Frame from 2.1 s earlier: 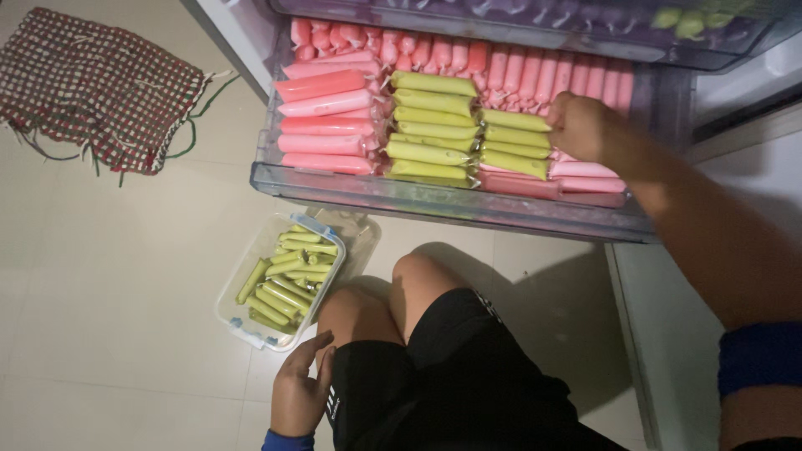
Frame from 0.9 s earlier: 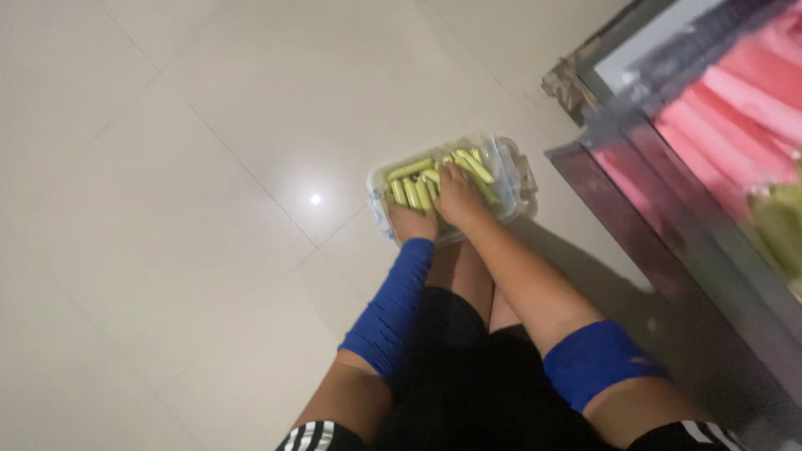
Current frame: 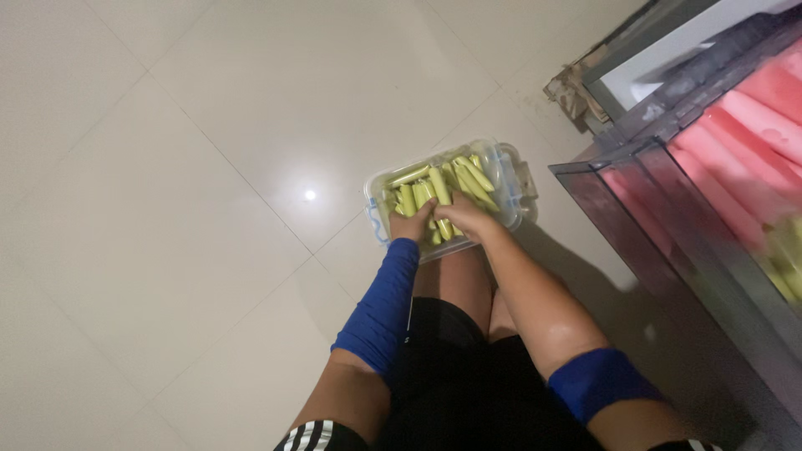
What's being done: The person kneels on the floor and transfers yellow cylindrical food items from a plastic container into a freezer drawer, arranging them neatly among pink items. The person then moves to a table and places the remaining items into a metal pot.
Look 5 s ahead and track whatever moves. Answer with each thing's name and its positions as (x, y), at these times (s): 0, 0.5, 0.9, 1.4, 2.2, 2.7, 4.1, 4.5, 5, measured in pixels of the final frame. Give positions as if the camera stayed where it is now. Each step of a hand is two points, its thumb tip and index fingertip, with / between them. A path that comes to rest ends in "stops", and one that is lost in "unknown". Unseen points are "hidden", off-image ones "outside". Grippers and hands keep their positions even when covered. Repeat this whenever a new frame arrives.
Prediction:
bunch of yellow ice pops: (414, 200) (395, 187) (337, 182) (489, 136) (368, 204) (358, 215) (375, 225) (558, 118) (543, 90)
bunch of yellow ice pops: (440, 198) (422, 185) (355, 171) (699, 92) (614, 145) (613, 140) (638, 160) stops
left hand: (432, 200)/(405, 203) (414, 194)/(401, 180) (378, 197)/(350, 150) (520, 145)/(502, 101) (385, 213)/(376, 179) (372, 223)/(373, 193) (395, 235)/(386, 195) (605, 163)/(563, 89) (593, 111)/(564, 75)
right hand: (435, 214)/(437, 198) (416, 218)/(423, 173) (399, 211)/(391, 138) (611, 158)/(620, 92) (591, 180)/(589, 147) (589, 162)/(600, 112) (569, 166)/(548, 141) (584, 112)/(561, 91) (622, 93)/(613, 77)

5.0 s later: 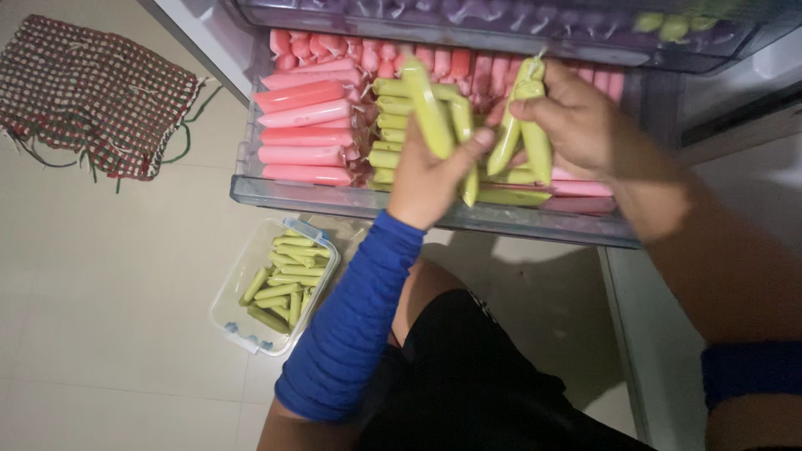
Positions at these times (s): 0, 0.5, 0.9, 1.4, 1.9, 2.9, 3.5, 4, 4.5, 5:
bunch of yellow ice pops: (439, 123) (356, 156) (401, 129) (395, 133) (435, 110) (472, 158) hidden hidden hidden hidden
left hand: (486, 136)/(456, 105) (397, 157)/(375, 136) (433, 150)/(416, 118) (427, 154)/(410, 118) (472, 146)/(443, 84) (454, 238)/(433, 168) (319, 284)/(315, 255) (272, 311)/(269, 307) (299, 281)/(276, 314) (295, 279)/(288, 300)
right hand: (515, 110)/(507, 94) (500, 200)/(485, 174) (491, 143)/(473, 132) (500, 180)/(493, 148) (495, 124)/(481, 100) (489, 175)/(488, 151) (528, 129)/(522, 104) (348, 278)/(334, 268) (314, 262)/(305, 230) (313, 273)/(310, 257)

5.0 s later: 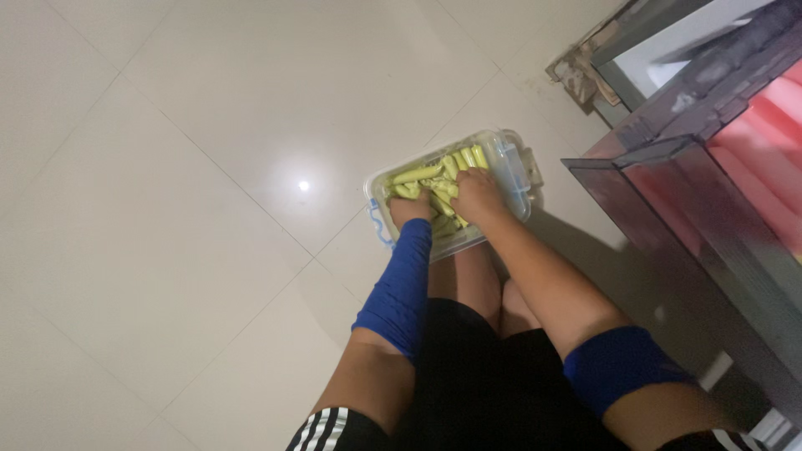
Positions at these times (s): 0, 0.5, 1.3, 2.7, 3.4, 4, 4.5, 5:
bunch of yellow ice pops: (409, 192) (408, 191) (474, 267) (479, 350) (488, 360) (647, 431) (675, 413) (784, 449)
bunch of yellow ice pops: (445, 189) (437, 194) (569, 263) (801, 249) outside outside outside outside
left hand: (427, 187)/(402, 197) (431, 200)/(418, 195) (462, 255)/(462, 216) (465, 335)/(459, 295) (477, 340)/(472, 302) (625, 402)/(622, 358) (649, 382)/(644, 338) (745, 444)/(746, 386)
right hand: (455, 199)/(462, 181) (443, 208)/(443, 183) (544, 285)/(551, 245) (784, 272)/(788, 223) outside outside (707, 428)/(736, 351) outside/(743, 371)

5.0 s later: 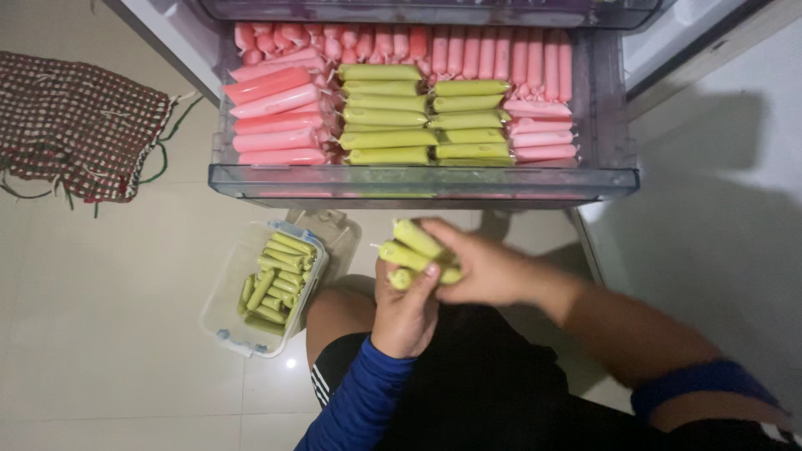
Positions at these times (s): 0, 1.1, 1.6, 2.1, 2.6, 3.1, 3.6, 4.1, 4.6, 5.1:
bunch of yellow ice pops: (417, 254) (535, 149) (552, 147) stops
bunch of yellow ice pops: hidden hidden hidden hidden (283, 251) (287, 257) (289, 266) stops
left hand: (432, 267)/(414, 235) (323, 316)/(310, 285) (270, 343)/(260, 331) (275, 298)/(274, 305) (277, 285)/(260, 321) (285, 293)/(271, 315) (290, 289)/(272, 309) (294, 290)/(281, 307) (301, 289)/(289, 302) (286, 290)/(279, 292)
right hand: (434, 298)/(414, 228) (567, 153)/(535, 138) (495, 138)/(513, 139) (287, 280)/(280, 256) (288, 267)/(291, 229) (292, 273)/(294, 236) (294, 280)/(290, 245) (295, 289)/(284, 258) (302, 290)/(289, 265) (308, 287)/(292, 269)

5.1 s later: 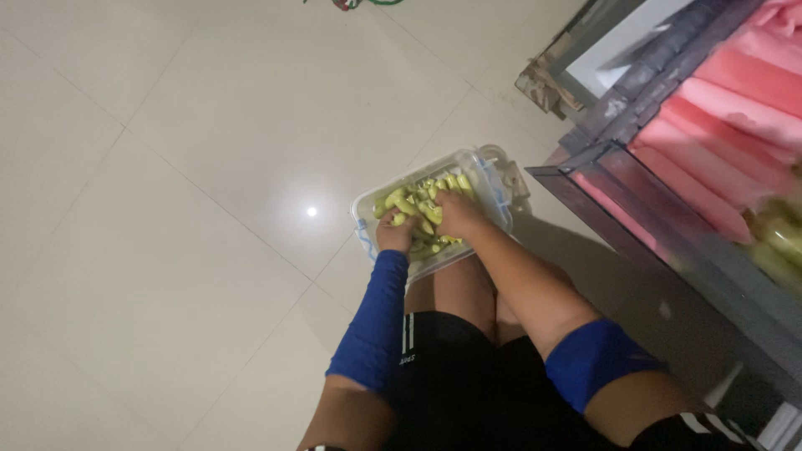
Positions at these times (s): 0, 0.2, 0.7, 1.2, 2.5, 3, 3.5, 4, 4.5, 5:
bunch of yellow ice pops: (400, 209) (385, 215) (360, 265) (393, 290) (381, 294) (389, 295) (396, 296) stops
bunch of yellow ice pops: (439, 198) (434, 205) (608, 316) outside outside outside outside outside outside outside
left hand: (417, 218)/(406, 211) (399, 221)/(391, 212) (355, 266)/(348, 247) (391, 292)/(383, 269) (377, 293)/(372, 273) (387, 294)/(380, 272) (393, 296)/(387, 274) stops
right hand: (440, 233)/(438, 204) (439, 232)/(434, 199) (543, 323)/(544, 264) outside outside outside outside outside outside outside

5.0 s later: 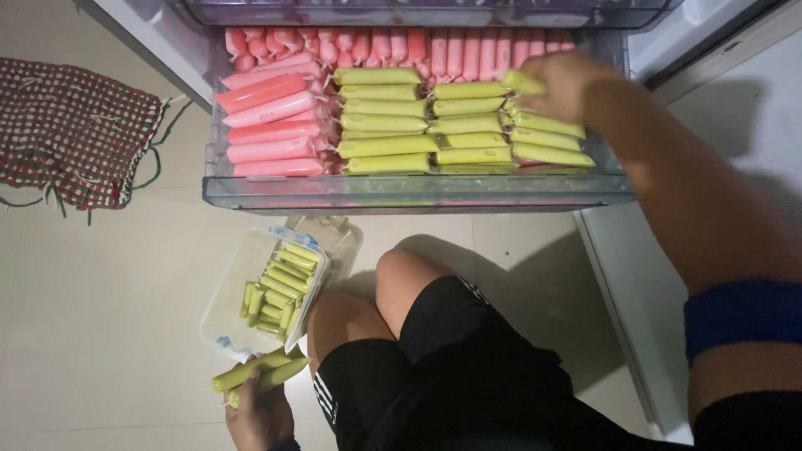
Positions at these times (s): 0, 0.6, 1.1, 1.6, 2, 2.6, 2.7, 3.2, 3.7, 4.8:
bunch of yellow ice pops: (261, 373) (262, 373) (267, 369) (280, 365) (406, 308) (395, 299) (398, 299) (428, 268) (419, 305) (444, 257)
bunch of yellow ice pops: (533, 98) (542, 123) stops
left hand: (252, 375)/(241, 363) (256, 374)/(244, 363) (261, 371)/(251, 357) (274, 363)/(266, 345) (401, 298)/(392, 269) (375, 284)/(371, 273) (377, 283)/(376, 273) (417, 261)/(414, 238) (402, 283)/(400, 274) (407, 262)/(404, 218)
right hand: (514, 106)/(522, 77) (484, 118)/(480, 87) (482, 171)/(463, 151) (461, 164)/(454, 142) (409, 307)/(381, 278) (489, 149)/(478, 128) (478, 146)/(465, 125) (449, 277)/(431, 255) (572, 169)/(554, 149) (462, 269)/(438, 243)

